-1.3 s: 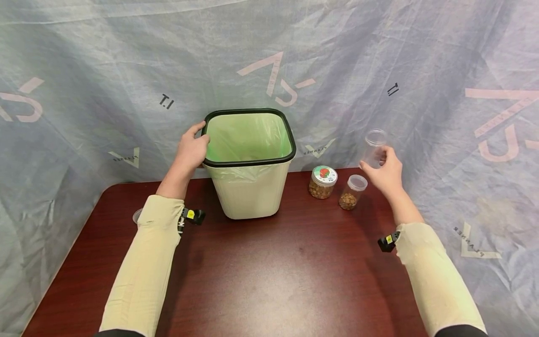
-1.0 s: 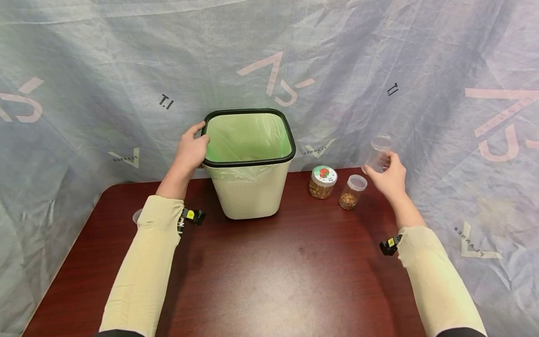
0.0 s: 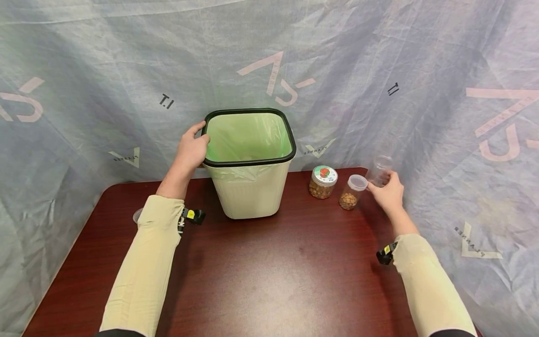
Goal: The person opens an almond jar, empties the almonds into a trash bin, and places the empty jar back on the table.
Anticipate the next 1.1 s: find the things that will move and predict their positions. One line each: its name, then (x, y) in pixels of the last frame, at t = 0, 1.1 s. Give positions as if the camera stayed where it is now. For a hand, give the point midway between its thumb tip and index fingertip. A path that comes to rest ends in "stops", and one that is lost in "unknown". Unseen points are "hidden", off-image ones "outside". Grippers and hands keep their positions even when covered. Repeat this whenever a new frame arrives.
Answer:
empty clear plastic jar: (380, 171) (375, 186)
right hand: (378, 177) (373, 189)

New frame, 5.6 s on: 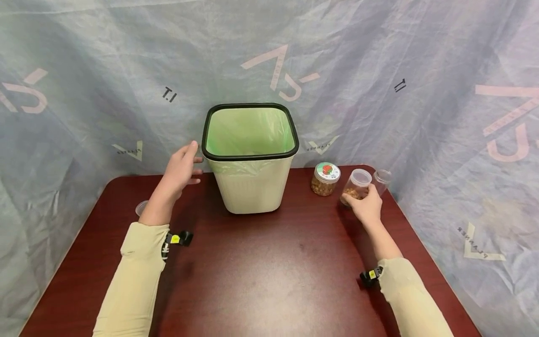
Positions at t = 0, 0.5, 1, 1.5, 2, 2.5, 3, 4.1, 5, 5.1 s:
tall clear jar of almonds: (356, 187) (354, 187) (348, 190) (335, 194) (320, 199) (308, 203) (293, 213) (269, 224) (268, 228) (270, 229)
translucent round screw lid: (360, 177) (357, 177) (351, 179) (335, 183) (316, 187) (299, 193) (279, 206) (251, 222) (247, 229) (249, 230)
left hand: (196, 143) (202, 169) (205, 187) (212, 196) (224, 201) (235, 204) (248, 212) (256, 222) (255, 234) (255, 233)
right hand: (354, 191) (350, 192) (344, 195) (331, 200) (318, 203) (310, 209) (296, 217) (274, 225) (277, 229) (280, 228)

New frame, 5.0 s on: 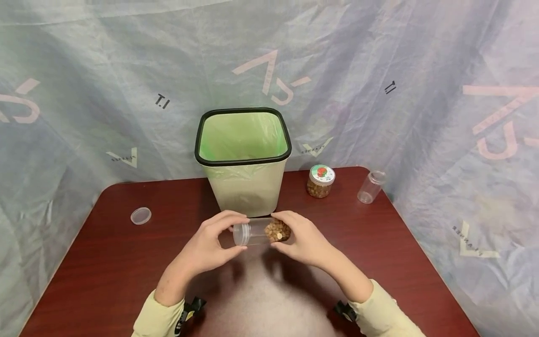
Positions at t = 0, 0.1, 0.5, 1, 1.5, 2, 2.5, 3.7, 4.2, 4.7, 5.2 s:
translucent round screw lid: (241, 232) (242, 234) (239, 234) (237, 233) (236, 232) (236, 232) (236, 234) (234, 238) (232, 240) stops
left hand: (249, 237) (249, 237) (246, 238) (243, 235) (238, 244) (233, 234) (235, 236) (232, 240) (234, 243) stops

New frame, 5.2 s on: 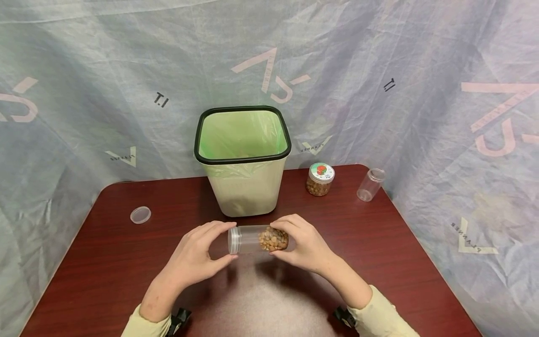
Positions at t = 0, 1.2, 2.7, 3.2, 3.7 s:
translucent round screw lid: (233, 241) (215, 239) (175, 239) (163, 239) (152, 237)
left hand: (236, 241) (219, 239) (179, 241) (167, 239) (156, 237)

